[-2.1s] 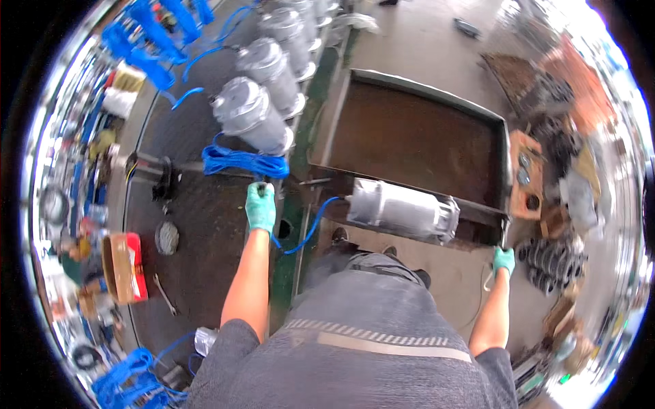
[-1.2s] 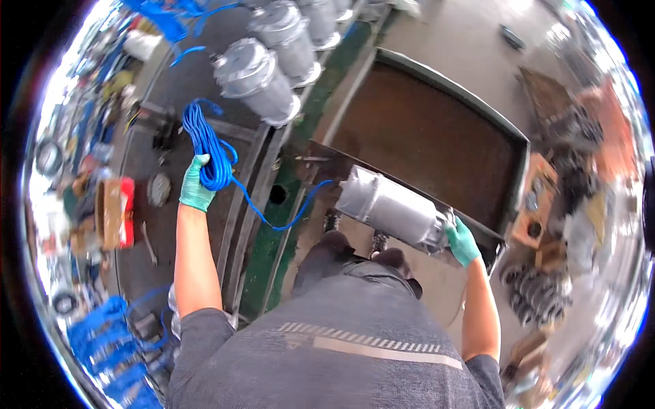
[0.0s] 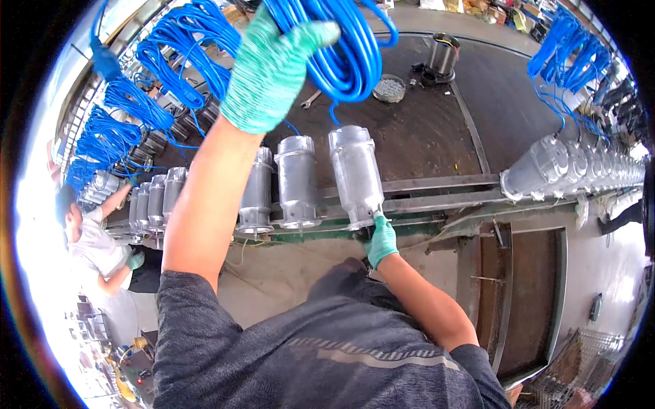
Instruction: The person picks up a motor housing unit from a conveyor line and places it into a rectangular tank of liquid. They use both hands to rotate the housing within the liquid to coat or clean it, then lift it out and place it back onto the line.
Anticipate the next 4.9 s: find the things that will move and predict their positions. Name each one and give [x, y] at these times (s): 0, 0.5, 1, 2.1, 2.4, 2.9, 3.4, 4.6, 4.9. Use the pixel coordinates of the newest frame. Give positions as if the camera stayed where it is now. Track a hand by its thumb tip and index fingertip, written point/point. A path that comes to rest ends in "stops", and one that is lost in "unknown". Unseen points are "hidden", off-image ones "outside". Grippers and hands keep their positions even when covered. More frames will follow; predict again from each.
coiled blue cable: [333, 43] [275, 32] outside [294, 15] [309, 16] stops
rectangular metal tank: [524, 297] [524, 297] [524, 297] [524, 297] [517, 308] [513, 300] [511, 303] [506, 298] [500, 301]
left hand: [330, 32]/[329, 7] [313, 103]/[312, 73] [322, 51]/[317, 36] [294, 54]/[285, 46] [337, 104]/[332, 86] [519, 248]/[517, 241] [522, 245]/[509, 240] [526, 238]/[521, 220] [525, 234]/[521, 213]
right hand: [376, 210]/[367, 209] [369, 217]/[359, 225] [458, 267]/[449, 270] [476, 350]/[471, 349] [504, 366]/[504, 365] [510, 355]/[503, 358] [510, 354]/[501, 359] [517, 347]/[506, 353] [518, 346]/[505, 350]

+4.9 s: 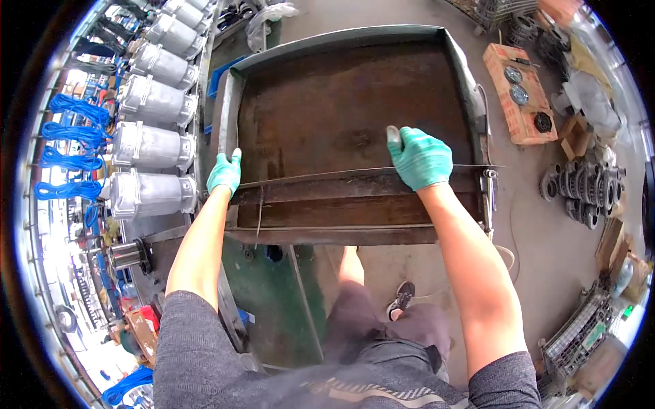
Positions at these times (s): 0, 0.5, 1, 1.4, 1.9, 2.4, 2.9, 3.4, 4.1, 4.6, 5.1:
rectangular metal tank: [353, 138] [353, 127] [338, 88] [322, 61] [321, 60] [318, 49] [326, 48] [304, 39] [287, 29] stops
silver motor housing: [152, 194] [152, 194] [152, 194] [152, 194] [152, 194] [152, 194] [152, 194] [152, 194] [152, 194] [140, 200] [214, 113]
left hand: [238, 150]/[222, 157] [235, 143]/[224, 154] [236, 112]/[225, 124] [236, 84]/[226, 96] [236, 63]/[221, 72] [242, 58]/[234, 70] [233, 60]/[226, 72] [235, 53]/[230, 61] [132, 250]/[140, 248] [99, 209]/[119, 211] [87, 128]/[102, 128]
right hand: [391, 128]/[406, 145] [393, 108]/[409, 128] [386, 51]/[401, 67] [374, 23]/[390, 36] [360, 3]/[377, 9] [367, 4]/[382, 16] [359, 5]/[374, 19] [364, 11]/[379, 20] outside/[376, 14] [381, 47]/[381, 67] [268, 69]/[265, 90]

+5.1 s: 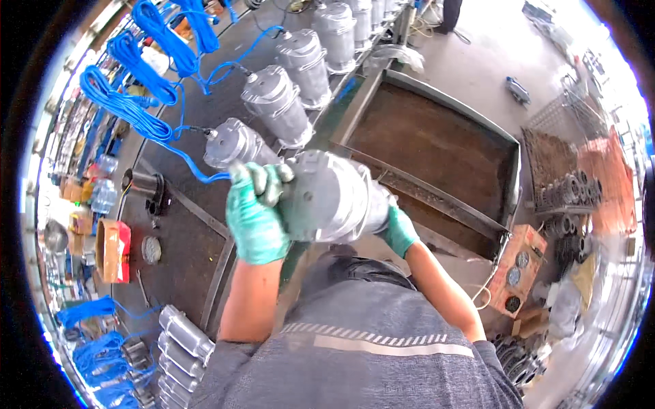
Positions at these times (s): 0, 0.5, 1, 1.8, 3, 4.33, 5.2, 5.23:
silver motor housing: [333, 197] [393, 182] [407, 184] [406, 183] [397, 196] [410, 209] [403, 206] [403, 206]
coiled blue cable: [125, 104] [125, 104] [125, 104] [116, 91] [230, 197] stops
left hand: [230, 162]/[257, 192] [329, 142]/[338, 163] [252, 133]/[253, 136] [118, 84]/[118, 81] [302, 179]/[294, 156] [359, 217]/[350, 217] [349, 192]/[351, 182] [349, 191]/[351, 182]
right hand: [391, 195]/[374, 198] [440, 192]/[429, 199] [444, 192]/[433, 205] [443, 191]/[430, 199] [440, 193]/[429, 205] [460, 216]/[456, 227] [455, 212]/[453, 224] [456, 212]/[454, 224]

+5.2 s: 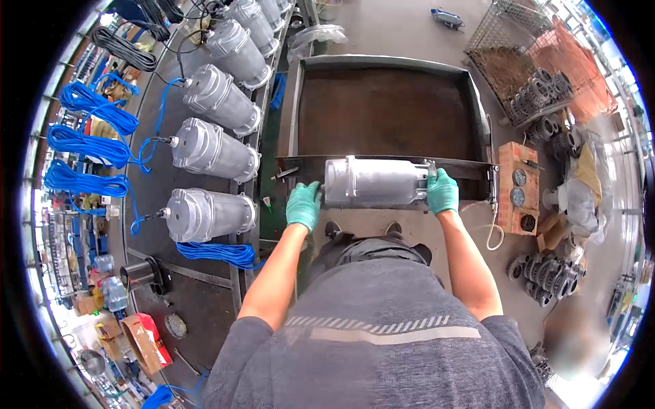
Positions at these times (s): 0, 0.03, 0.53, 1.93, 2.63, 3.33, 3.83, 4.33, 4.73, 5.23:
left hand: [319, 195]/[317, 184] [319, 194]/[317, 184] [326, 187]/[318, 172] [332, 191]/[328, 162] [340, 192]/[333, 162] stops
right hand: [430, 169]/[434, 180] [431, 169]/[435, 180] [437, 172]/[440, 182] [461, 184]/[461, 175] [436, 177]/[435, 168] [435, 162]/[441, 164] [438, 167]/[440, 163] [435, 167]/[437, 161] [435, 170]/[440, 161] [435, 174]/[439, 163]

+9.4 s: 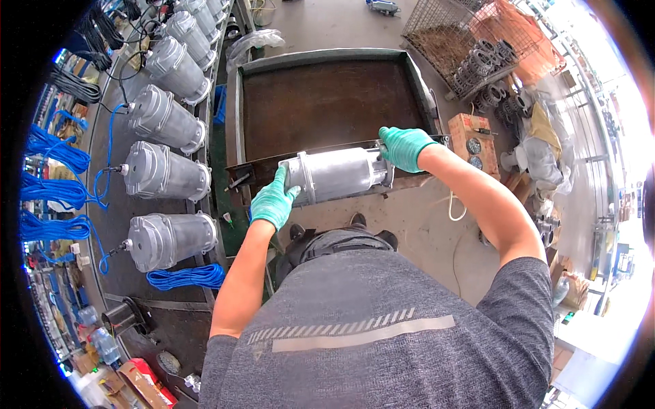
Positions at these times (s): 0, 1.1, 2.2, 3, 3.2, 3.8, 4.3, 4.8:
right hand: [388, 148]/[391, 138] [389, 152]/[395, 141] [381, 147]/[382, 147] [382, 154]/[377, 144] [375, 153]/[377, 142] [379, 161]/[378, 155] [381, 160]/[369, 147] [370, 157]/[383, 145]

